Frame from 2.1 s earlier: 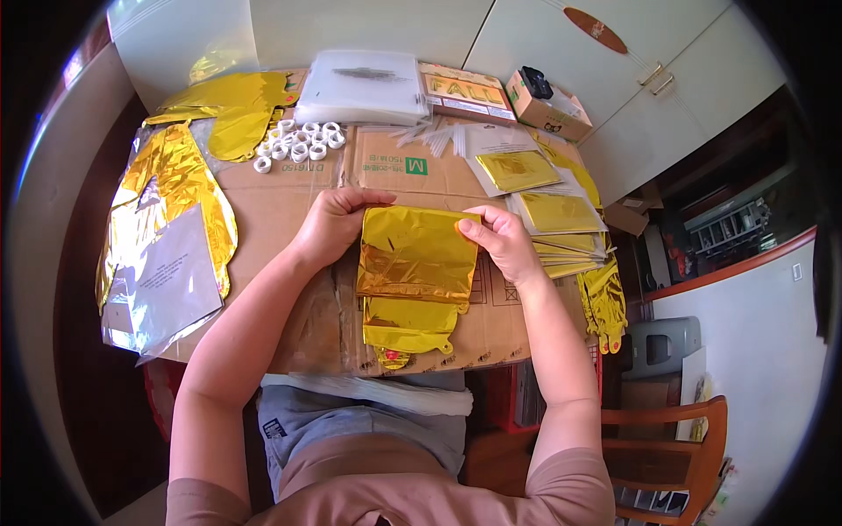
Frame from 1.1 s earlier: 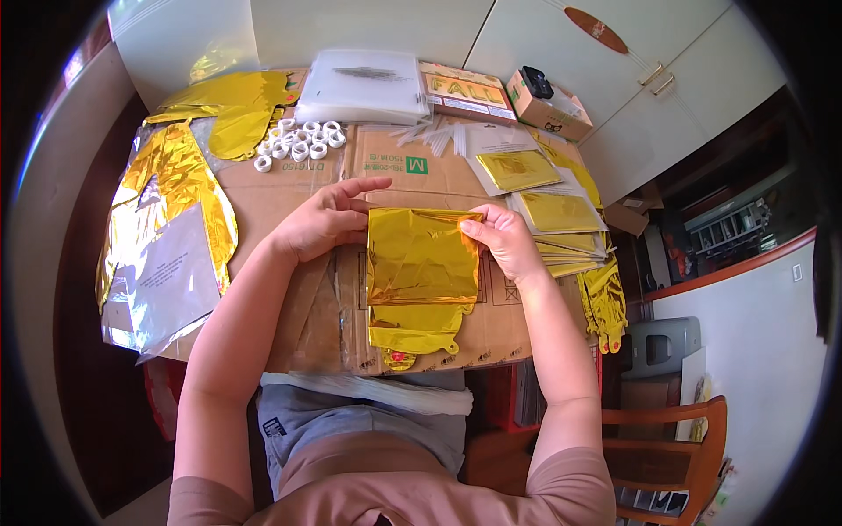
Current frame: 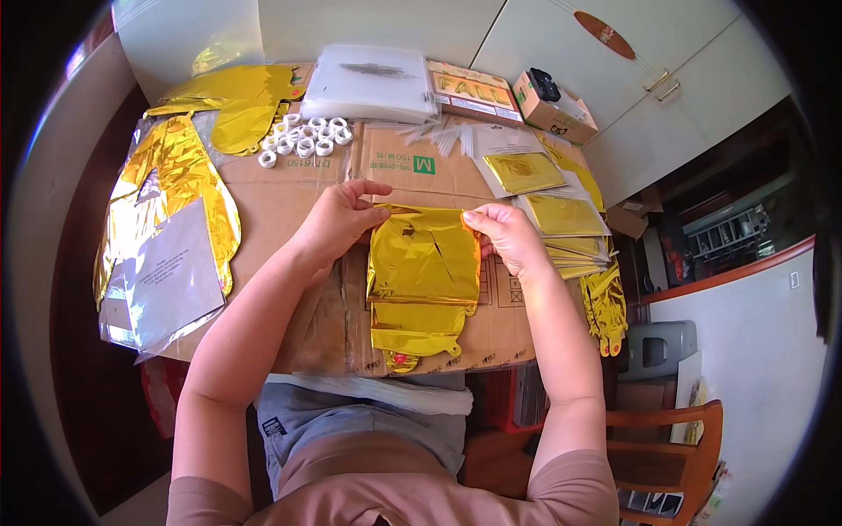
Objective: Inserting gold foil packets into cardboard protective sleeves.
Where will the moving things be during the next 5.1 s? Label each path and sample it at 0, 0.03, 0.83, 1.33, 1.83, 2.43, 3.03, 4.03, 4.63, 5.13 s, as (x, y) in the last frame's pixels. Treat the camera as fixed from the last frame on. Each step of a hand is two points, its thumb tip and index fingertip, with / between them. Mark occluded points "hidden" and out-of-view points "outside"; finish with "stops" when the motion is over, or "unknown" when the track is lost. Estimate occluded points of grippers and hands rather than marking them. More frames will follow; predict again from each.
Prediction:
folded gold foil balloon: (424, 276) (424, 276) (417, 278) (417, 284) (420, 284) (421, 282) (415, 285) stops
left hand: (388, 209)/(390, 192) (388, 209)/(390, 191) (375, 205)/(376, 190) (416, 258)/(421, 213) (413, 272)/(414, 217) unknown
right hand: (466, 212)/(463, 223) (466, 212)/(463, 223) (458, 218)/(459, 227) (455, 219)/(456, 227) (454, 218)/(456, 226) (474, 216)/(475, 222) (421, 259)/(442, 212) (434, 254)/(453, 203) (414, 272)/(437, 219) (416, 270)/(436, 219)

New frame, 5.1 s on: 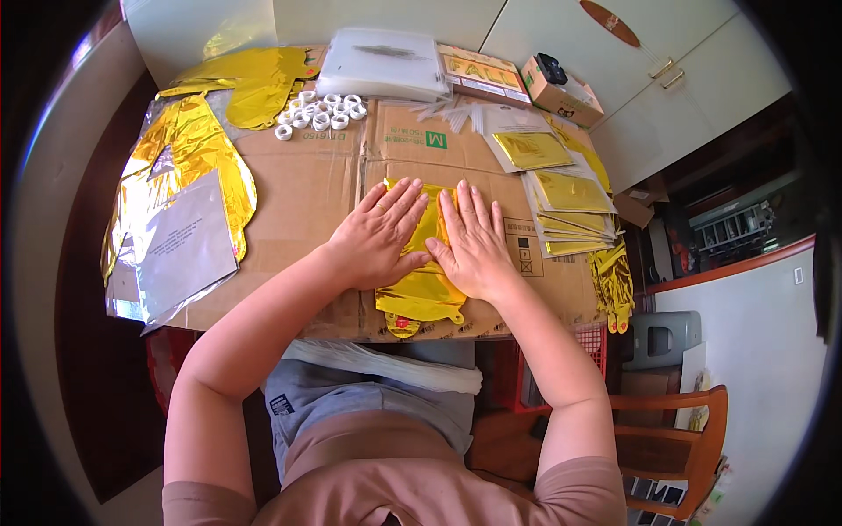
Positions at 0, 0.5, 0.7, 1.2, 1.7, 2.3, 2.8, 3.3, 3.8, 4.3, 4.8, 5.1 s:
right hand: (429, 240)/(448, 192) (428, 242)/(450, 192) (429, 243)/(451, 191) (476, 306)/(485, 255) (457, 315)/(452, 283) (462, 287)/(457, 272) (446, 286)/(442, 275) (456, 286)/(450, 262) (419, 320)/(421, 313) (443, 318)/(424, 269) (441, 289)/(437, 267) (448, 288)/(433, 270)

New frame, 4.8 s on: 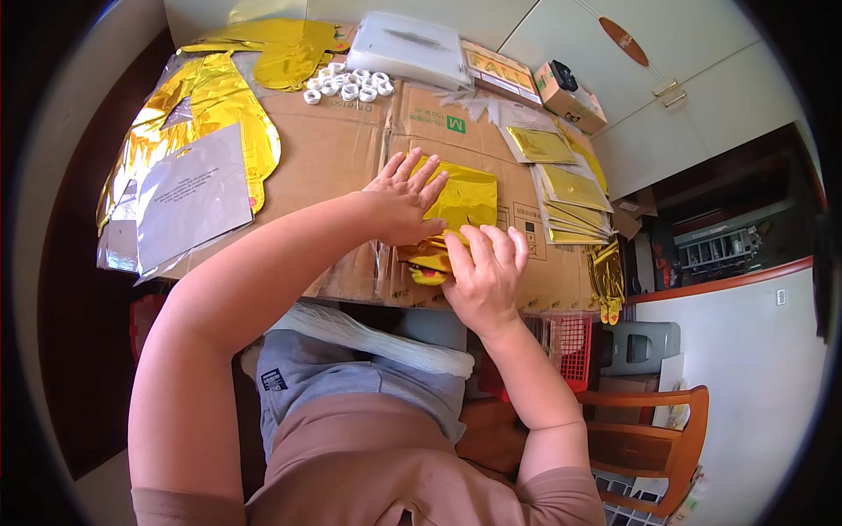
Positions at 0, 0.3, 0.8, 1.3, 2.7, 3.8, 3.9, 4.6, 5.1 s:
right hand: (454, 261)/(454, 238) (459, 262)/(447, 242) (463, 252)/(452, 241) (454, 248)/(449, 237) (454, 233)/(459, 199) (408, 201)/(442, 166) (428, 208)/(458, 173) (440, 197)/(465, 167) (440, 213)/(467, 173)

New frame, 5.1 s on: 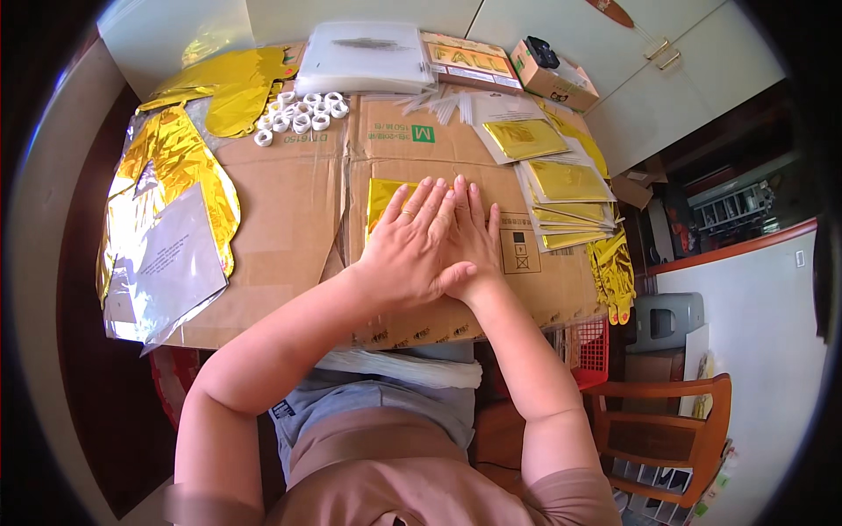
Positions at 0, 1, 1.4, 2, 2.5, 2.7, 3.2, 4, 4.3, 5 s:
folded gold foil balloon: (418, 225) (419, 230) (424, 229) (423, 229) (422, 243) (424, 244) (425, 245) (426, 245) (426, 230) (423, 228)
left hand: (465, 266)/(440, 188) (395, 256)/(401, 178) (393, 261)/(393, 191) (395, 252)/(389, 196) (379, 266)/(387, 239) (371, 275)/(375, 262) (386, 279)/(381, 268) (379, 264)/(375, 257) (380, 254)/(373, 249) (383, 243)/(376, 241)
right hand: (419, 236)/(443, 186) (428, 220)/(456, 181) (437, 263)/(468, 214) (427, 276)/(438, 240) (434, 295)/(427, 285) (440, 299)/(425, 282) (440, 298)/(427, 284) (432, 300)/(421, 285) (428, 283)/(425, 265) (411, 280)/(425, 271)

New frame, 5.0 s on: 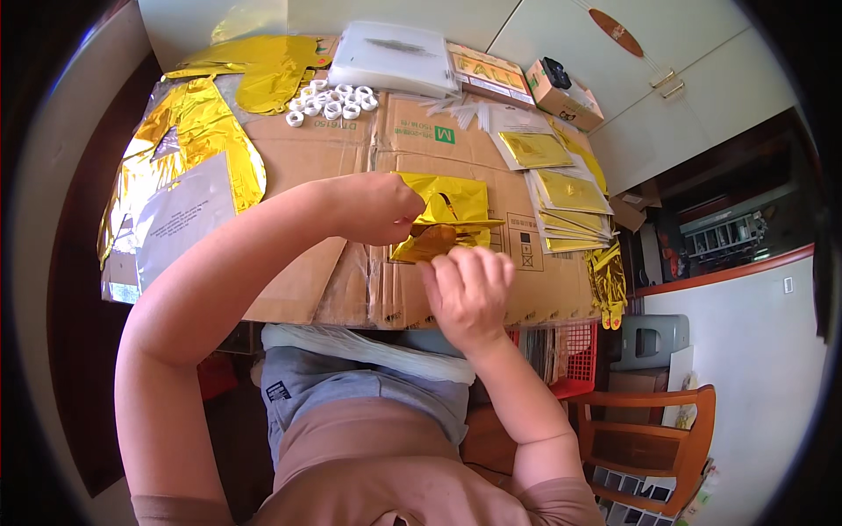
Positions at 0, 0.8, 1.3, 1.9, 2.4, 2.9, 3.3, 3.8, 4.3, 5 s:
folded gold foil balloon: (442, 217) (443, 217) (449, 216) (450, 214) (441, 212) (438, 211) (435, 209) (433, 205) stops
left hand: (403, 227)/(395, 226) (400, 228)/(392, 224) (411, 211)/(405, 204) (414, 209)/(406, 203) (399, 250)/(397, 242) (392, 259)/(390, 251) (395, 257)/(402, 244) (407, 260)/(415, 245) (413, 254)/(424, 237) (445, 240)/(429, 172)
right hand: (427, 264)/(442, 256) (399, 277)/(412, 249) (401, 275)/(400, 240) (397, 275)/(400, 238) (413, 280)/(418, 257) (452, 268)/(461, 249) (452, 264)/(463, 242) (465, 250)/(473, 229) (481, 228)/(492, 200) (464, 226)/(466, 209)

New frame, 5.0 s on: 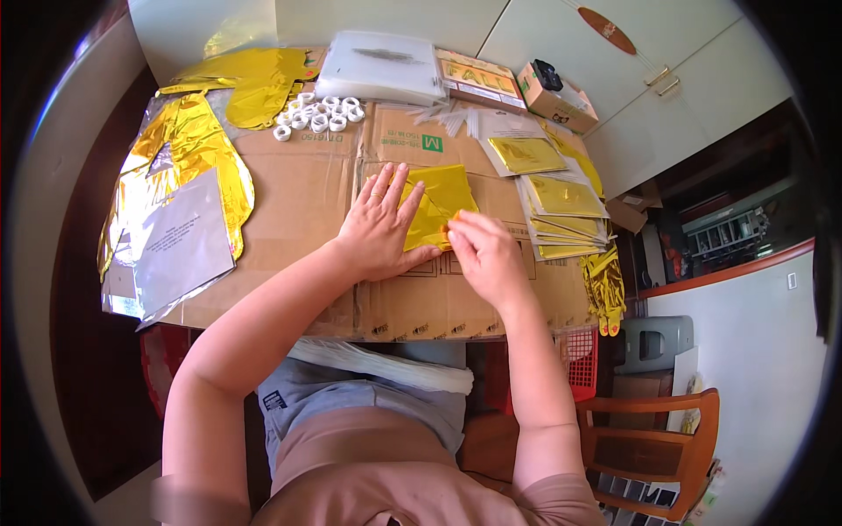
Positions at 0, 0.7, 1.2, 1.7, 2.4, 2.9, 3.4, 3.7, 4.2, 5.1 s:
right hand: (453, 236)/(455, 218) (453, 169)/(461, 164) (453, 167)/(460, 172) (459, 169)/(467, 176) (480, 244)/(489, 211) (475, 248)/(488, 241) (485, 243)/(491, 239) (486, 241)/(490, 239) (488, 232)/(488, 242) (477, 220)/(484, 213)

